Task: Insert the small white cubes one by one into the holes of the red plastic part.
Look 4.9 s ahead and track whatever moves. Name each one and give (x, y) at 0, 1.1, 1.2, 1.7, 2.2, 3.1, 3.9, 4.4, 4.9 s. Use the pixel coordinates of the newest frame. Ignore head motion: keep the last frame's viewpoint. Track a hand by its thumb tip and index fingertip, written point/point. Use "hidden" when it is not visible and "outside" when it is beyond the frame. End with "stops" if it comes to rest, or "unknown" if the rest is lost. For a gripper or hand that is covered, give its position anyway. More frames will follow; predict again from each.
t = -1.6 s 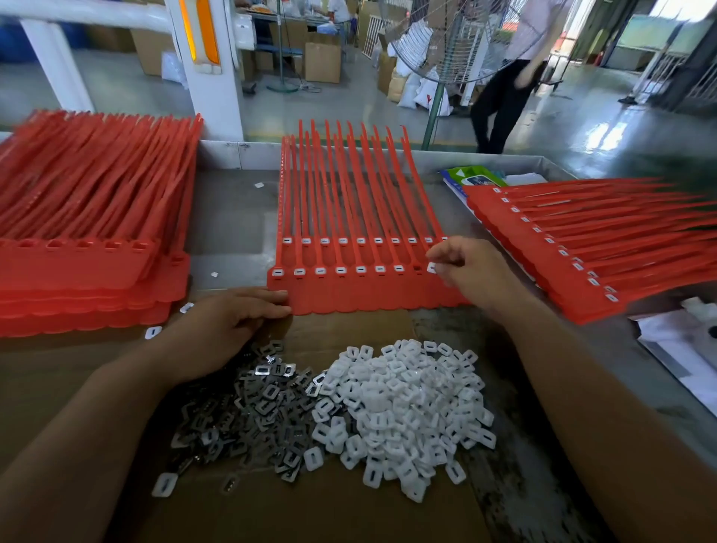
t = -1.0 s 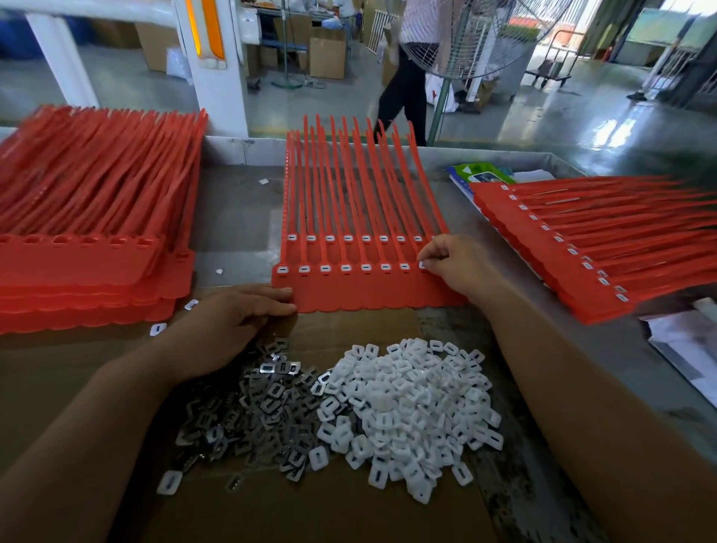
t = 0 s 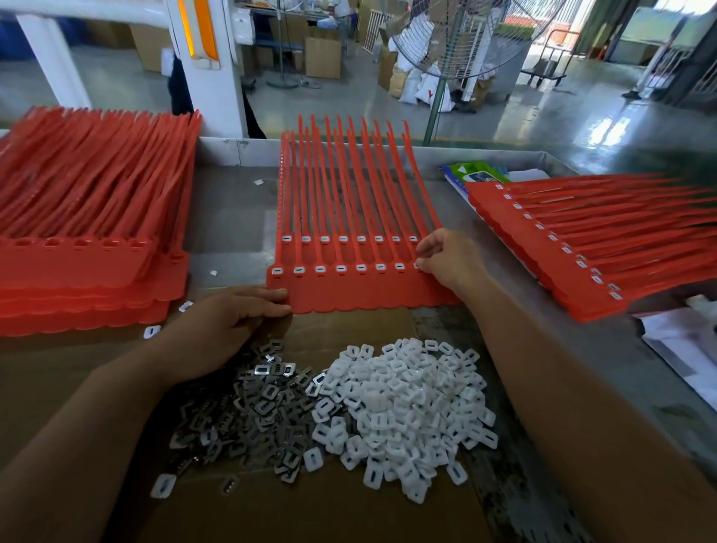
small white plastic insert: hidden hidden (431, 342) (451, 296) (449, 268) (437, 262) stops
right hand: (413, 261)/(416, 252) (421, 346)/(425, 341) (422, 337)/(427, 337) (442, 305)/(447, 293) (444, 267)/(442, 261) (434, 258)/(432, 258) (432, 260)/(434, 251) (436, 257)/(436, 253) (438, 290)/(432, 284)

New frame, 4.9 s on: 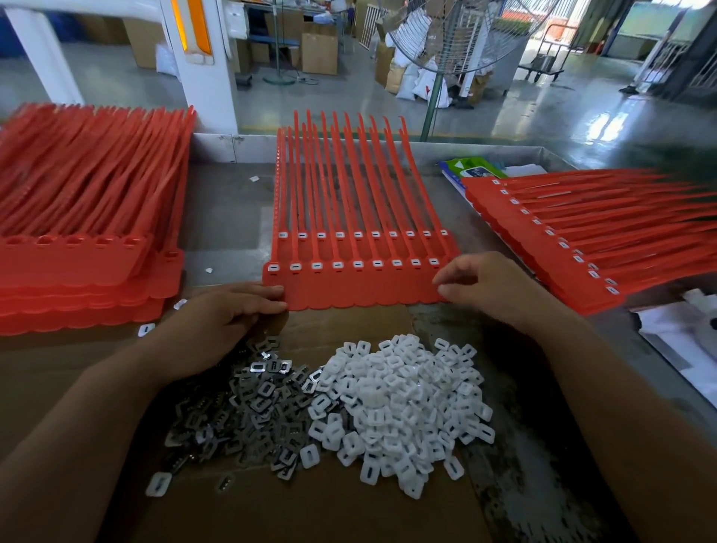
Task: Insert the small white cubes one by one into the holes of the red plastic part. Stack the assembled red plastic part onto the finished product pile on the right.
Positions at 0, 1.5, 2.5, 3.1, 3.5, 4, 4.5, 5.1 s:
red plastic seal strip sheet: (357, 234) (357, 234) (357, 234) (357, 234) (360, 236) (356, 222) (350, 211) (349, 210)
small white plastic insert: hidden (459, 259) (454, 261) (454, 262) (438, 235) stops
left hand: (255, 308)/(292, 294) (256, 307)/(293, 294) (258, 311)/(293, 296) (258, 311)/(295, 297) (257, 312)/(295, 296) (255, 309)/(288, 269) (255, 311)/(282, 289) (240, 311)/(260, 291)
right hand: (436, 289)/(430, 283) (457, 258)/(450, 251) (449, 263)/(448, 249) (451, 260)/(456, 254) (405, 293)/(394, 289) (367, 313)/(369, 283) (357, 300)/(366, 267) (366, 323)/(360, 290)

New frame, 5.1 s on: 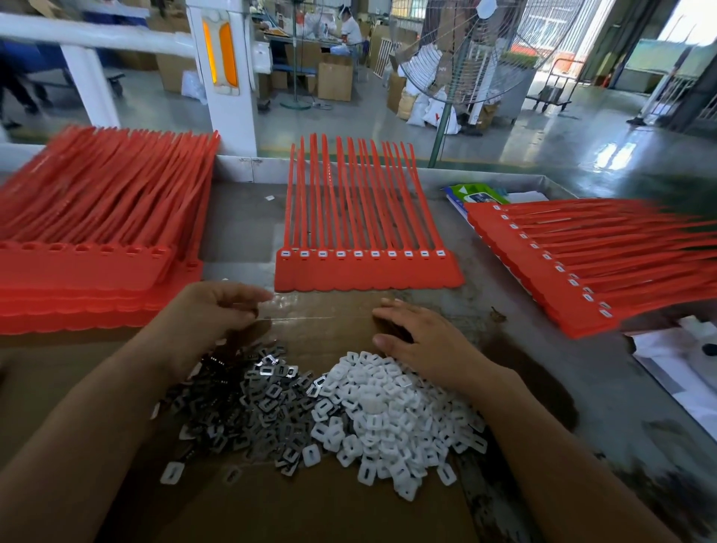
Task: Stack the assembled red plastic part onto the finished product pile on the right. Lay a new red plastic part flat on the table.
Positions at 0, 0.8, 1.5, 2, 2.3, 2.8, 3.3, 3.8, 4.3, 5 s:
red plastic seal strip sheet: (95, 217) (95, 217) (101, 231) (150, 268) (248, 232) (351, 211) (358, 243) stops
left hand: (254, 317)/(274, 298) (130, 268)/(169, 272) (203, 265)/(200, 269) (296, 296)/(303, 327) (265, 271)/(259, 279) (250, 284)/(251, 264) (250, 299)/(266, 274) (261, 299)/(284, 284) (272, 304)/(300, 285) (276, 302)/(298, 285)
right hand: (370, 333)/(366, 303) (372, 330)/(367, 304) (370, 329)/(365, 308) (261, 246)/(264, 288) (321, 229)/(321, 211) (431, 260)/(434, 241) (443, 271)/(447, 251) (448, 285)/(448, 268) (421, 272)/(413, 260) (282, 363)/(271, 358)

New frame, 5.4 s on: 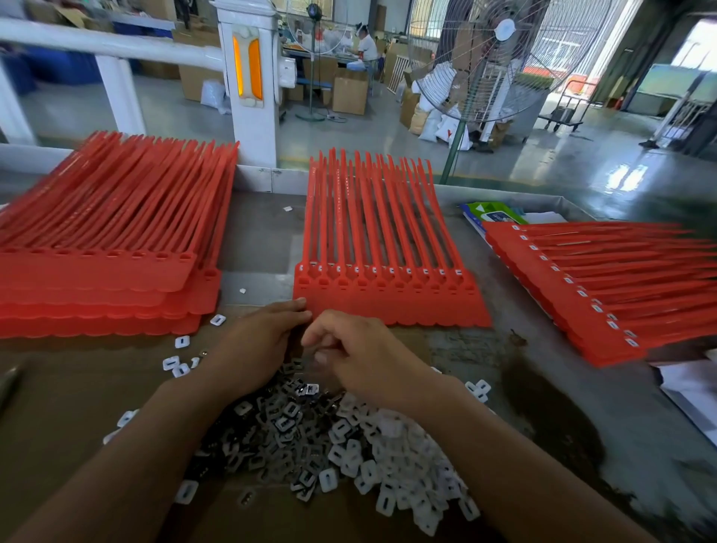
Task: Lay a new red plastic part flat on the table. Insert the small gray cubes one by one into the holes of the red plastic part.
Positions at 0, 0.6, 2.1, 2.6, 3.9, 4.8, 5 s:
small gray metal insert: (310, 352) (328, 297) (303, 279) hidden hidden hidden hidden
small gray metal insert: hidden hidden hidden hidden (312, 344) (323, 279) (322, 280)
right hand: (317, 350)/(300, 344) (322, 298)/(317, 288) (303, 270)/(300, 271) (301, 343)/(300, 340) (313, 345)/(305, 343) (332, 272)/(331, 292) (330, 273)/(330, 292)

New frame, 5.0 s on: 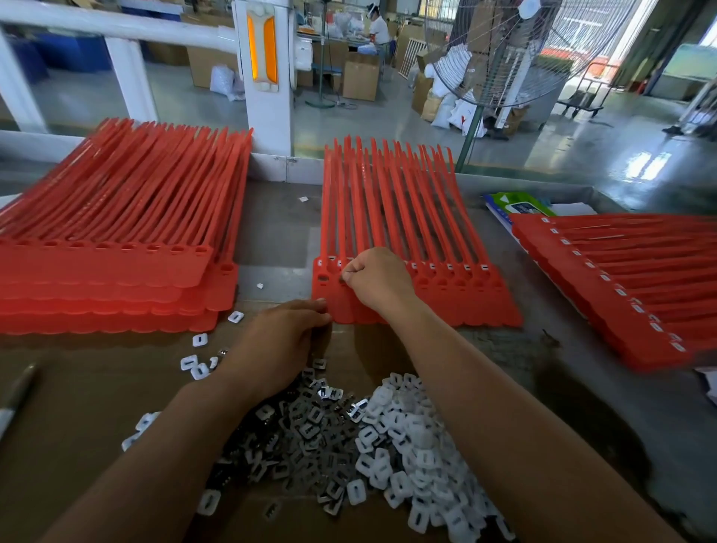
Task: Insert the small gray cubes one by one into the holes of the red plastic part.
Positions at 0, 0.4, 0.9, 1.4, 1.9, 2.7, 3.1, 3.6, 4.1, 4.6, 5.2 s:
small gray metal insert: hidden hidden hidden hidden (323, 353) (327, 367) (358, 299) (367, 275) (367, 277) (365, 276) hidden
left hand: (306, 317)/(334, 301) (308, 318)/(335, 299) (307, 317)/(334, 301) (306, 318)/(335, 301) (295, 327)/(336, 307) (302, 321)/(333, 301) stops
right hand: (351, 269)/(352, 289) (349, 265)/(347, 268) (347, 270)/(343, 271) (320, 366)/(306, 348) (329, 344)/(314, 346) (326, 370)/(322, 359) (357, 293)/(347, 301) (377, 270)/(377, 280) (374, 268)/(371, 277) (373, 272)/(369, 280) (344, 331)/(338, 328)

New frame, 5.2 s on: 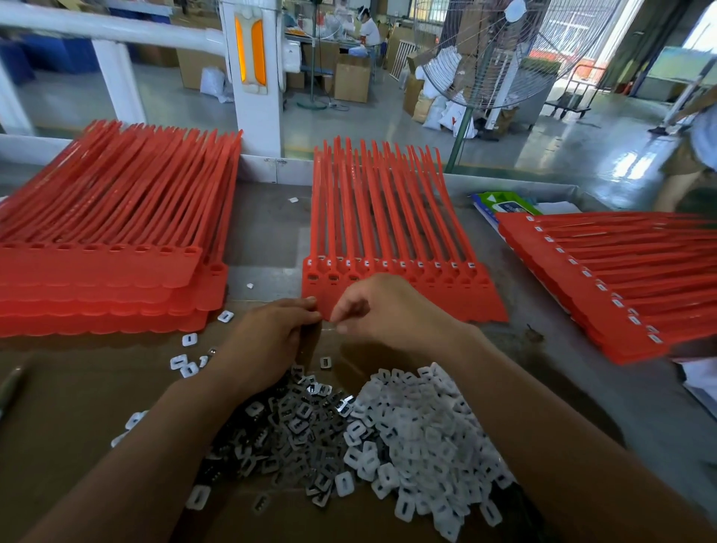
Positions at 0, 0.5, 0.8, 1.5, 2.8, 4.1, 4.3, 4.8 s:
small gray metal insert: (325, 362) (319, 360) (326, 335) (372, 271) (374, 278) hidden hidden hidden
right hand: (333, 329)/(326, 326) (315, 351)/(307, 351) (332, 328)/(324, 333) (377, 263)/(370, 266) (383, 271)/(377, 276) (315, 394)/(307, 385) (316, 395)/(310, 385) (315, 387)/(309, 377)

